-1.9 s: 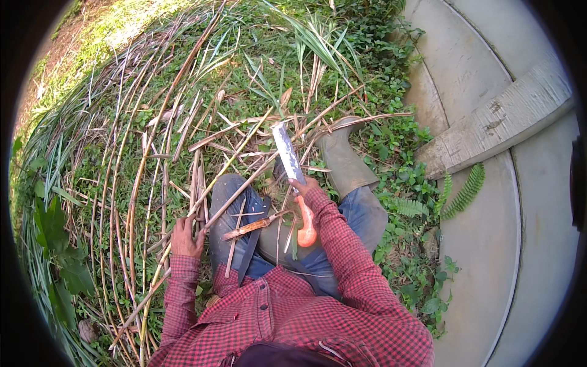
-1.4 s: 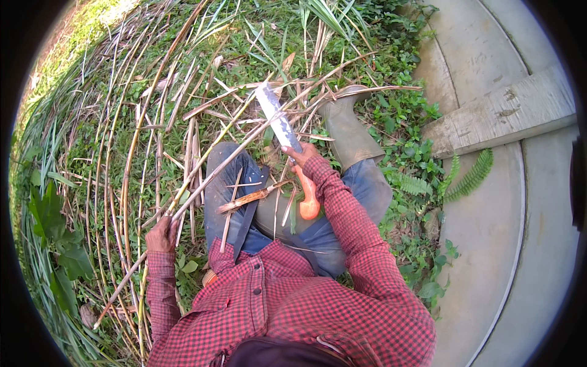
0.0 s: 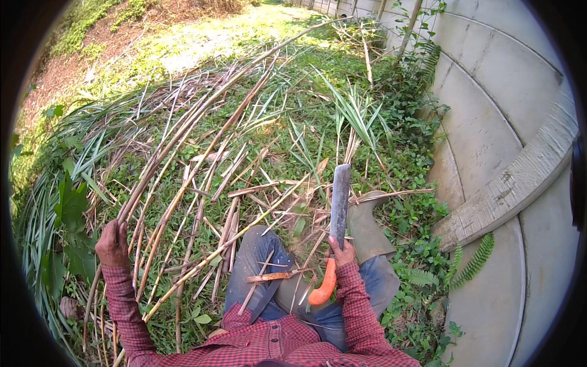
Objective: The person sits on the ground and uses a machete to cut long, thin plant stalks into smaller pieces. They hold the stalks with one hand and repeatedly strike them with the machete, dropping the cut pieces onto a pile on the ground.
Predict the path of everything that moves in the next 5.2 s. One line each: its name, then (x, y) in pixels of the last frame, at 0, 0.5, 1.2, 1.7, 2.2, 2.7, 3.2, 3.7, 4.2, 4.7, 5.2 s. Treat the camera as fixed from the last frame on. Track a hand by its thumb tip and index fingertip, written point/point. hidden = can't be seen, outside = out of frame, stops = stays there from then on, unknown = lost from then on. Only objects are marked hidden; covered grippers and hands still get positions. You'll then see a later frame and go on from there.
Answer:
machete with orange handle: (337, 234) (332, 246) (319, 198) (286, 230) (306, 225) (301, 219) (285, 225) (307, 212) (290, 236) (288, 236) (306, 233)
long thin cane stalk: (188, 121) (278, 211) (275, 206) (277, 207) (281, 204) (279, 197) (270, 189) (271, 202) (266, 208) (264, 216) (264, 232)
left hand: (122, 226)/(118, 223) (242, 276)/(234, 254) (201, 305)/(200, 311) (209, 292)/(207, 301) (210, 286)/(209, 301) (207, 289)/(203, 287) (200, 283)/(194, 280) (195, 283)/(192, 278) (192, 284)/(188, 281) (230, 266)/(224, 261) (204, 318)/(199, 319)
right hand: (330, 238)/(329, 241) (326, 249)/(325, 251) (312, 192)/(317, 194) (286, 233)/(288, 233) (300, 221)/(301, 227) (296, 213)/(298, 217) (281, 226)/(283, 225) (301, 207)/(304, 210) (288, 237)/(291, 235) (284, 235)/(285, 236) (299, 230)/(302, 233)

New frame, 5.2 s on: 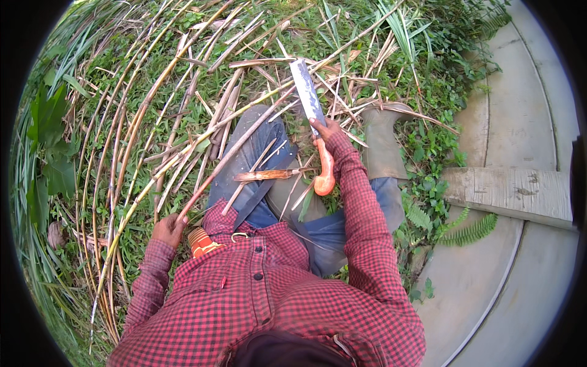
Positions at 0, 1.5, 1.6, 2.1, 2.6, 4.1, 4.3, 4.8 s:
machete with orange handle: (316, 125) (311, 121) (296, 127) (321, 108) (297, 125) (334, 102) (286, 137) (303, 128)
long thin cane stalk: (268, 114) (294, 85) (290, 84) (293, 80) (294, 76) (288, 76) (282, 85) (283, 88)
left hand: (184, 218)/(179, 219) (209, 161)/(206, 170) (213, 162)/(209, 170) (213, 163)/(209, 173) (216, 162)/(215, 175) (205, 176)/(205, 191) (203, 174)/(201, 187) (201, 176)/(198, 184)
right hand: (310, 119)/(311, 123) (307, 114)/(306, 118) (288, 125)/(288, 128) (314, 101)/(316, 102) (293, 127)/(295, 129) (324, 94)/(325, 99) (283, 140)/(290, 135) (299, 130)/(305, 127)

